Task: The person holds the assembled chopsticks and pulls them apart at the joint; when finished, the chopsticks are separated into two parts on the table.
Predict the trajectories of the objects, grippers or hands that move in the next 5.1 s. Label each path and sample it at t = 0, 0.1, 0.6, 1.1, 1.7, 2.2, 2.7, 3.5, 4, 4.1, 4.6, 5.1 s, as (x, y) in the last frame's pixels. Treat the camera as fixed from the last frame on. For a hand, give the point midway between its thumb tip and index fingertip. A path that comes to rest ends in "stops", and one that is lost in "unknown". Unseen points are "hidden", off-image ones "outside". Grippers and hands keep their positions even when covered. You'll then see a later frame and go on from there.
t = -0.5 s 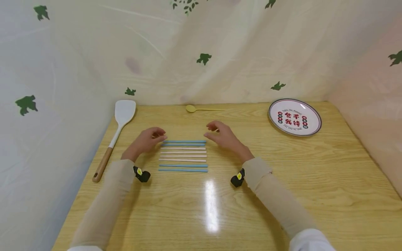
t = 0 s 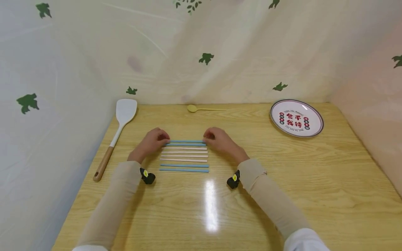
blue chopstick tip half: (177, 142) (177, 141) (176, 140) (177, 136) (186, 138) (187, 137) (151, 130) (175, 118) (195, 116) (201, 116) (222, 123) (228, 124)
blue chopstick handle half: (197, 142) (198, 141) (198, 141) (199, 135) (199, 138) (200, 137) (237, 129) (243, 128) (242, 126) stops
left hand: (170, 140) (170, 140) (170, 138) (180, 137) (191, 140) (193, 138) (156, 129) (178, 119) (197, 116) (202, 116) (223, 122) (227, 123)
right hand: (204, 139) (204, 140) (205, 141) (205, 134) (199, 139) (200, 139) (232, 131) (242, 129) (243, 126) (244, 125) stops

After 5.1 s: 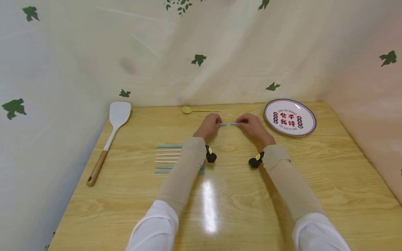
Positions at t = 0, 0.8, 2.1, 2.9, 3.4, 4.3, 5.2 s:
blue chopstick tip half: (222, 125) (221, 123) (211, 125) stops
blue chopstick tip half: (168, 146) (168, 146) (168, 146) (168, 146) (166, 147) (168, 144) (177, 141)
left hand: (222, 124) (220, 123) (209, 116) (174, 133) (166, 144) (166, 143) (183, 142)
right hand: (237, 123) (237, 123) (236, 120) (211, 132) (200, 143) (198, 144) (194, 139)

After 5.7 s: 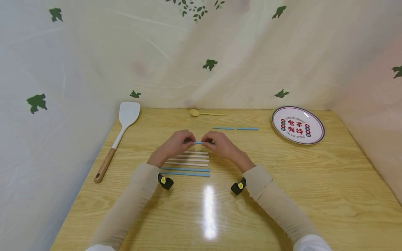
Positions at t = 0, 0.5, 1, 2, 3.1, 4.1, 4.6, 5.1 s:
blue chopstick tip half: (192, 143) (192, 140) (163, 132) (202, 133) (227, 134) (229, 132) stops
blue chopstick handle half: (202, 143) (203, 140) (231, 137) (250, 135) (246, 134) stops
left hand: (196, 143) (196, 140) (167, 132) (205, 133) (226, 133) (228, 131) stops
right hand: (202, 144) (204, 142) (229, 136) (250, 135) (246, 133) stops

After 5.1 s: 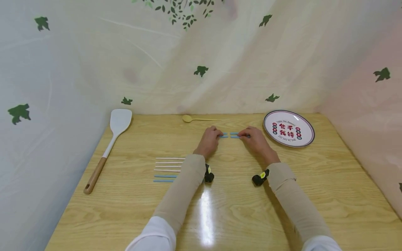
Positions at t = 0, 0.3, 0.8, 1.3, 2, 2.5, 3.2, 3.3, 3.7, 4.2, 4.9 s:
pale pink chopstick tip half: (167, 158) (167, 158) (167, 158) (167, 158) (167, 158) (167, 158) (167, 158) (167, 157) (171, 156) (177, 154) (180, 153)
left hand: (222, 136) (221, 135) (211, 132) (194, 135) (170, 146) (168, 156) (169, 157) (169, 156) (176, 155) (184, 155) (189, 154)
right hand: (239, 136) (240, 135) (237, 132) (227, 136) (210, 145) (200, 154) (199, 158) (199, 157) (200, 154) (195, 154) (195, 155)

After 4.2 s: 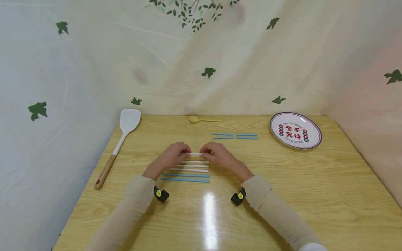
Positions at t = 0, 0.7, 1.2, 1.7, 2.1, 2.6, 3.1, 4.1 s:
pale pink chopstick tip half: (189, 154) (192, 153) (194, 149) (152, 140) (169, 138) (207, 140) (224, 143) (228, 141)
pale pink chopstick handle half: (201, 154) (202, 153) (205, 151) (247, 142) (250, 144) (250, 142) (247, 142) (243, 141)
left hand: (191, 154) (196, 153) (197, 151) (157, 140) (174, 139) (208, 141) (222, 142) (226, 140)
right hand: (201, 154) (202, 155) (205, 152) (245, 144) (249, 144) (251, 142) (249, 141) (246, 141)

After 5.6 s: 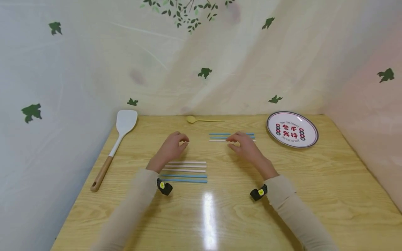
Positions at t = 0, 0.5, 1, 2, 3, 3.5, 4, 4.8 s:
pale pink chopstick tip half: (174, 162) (174, 162) (173, 163) (184, 158) (189, 156) stops
pale pink chopstick handle half: (195, 162) (195, 162) (195, 162) (198, 157) (201, 156) (202, 156) (205, 156) (206, 156)
left hand: (189, 143) (170, 159) (172, 162) (189, 158) (194, 156) stops
right hand: (228, 143) (210, 153) (202, 162) (198, 158) (201, 157) (203, 158) (206, 158) (207, 157)

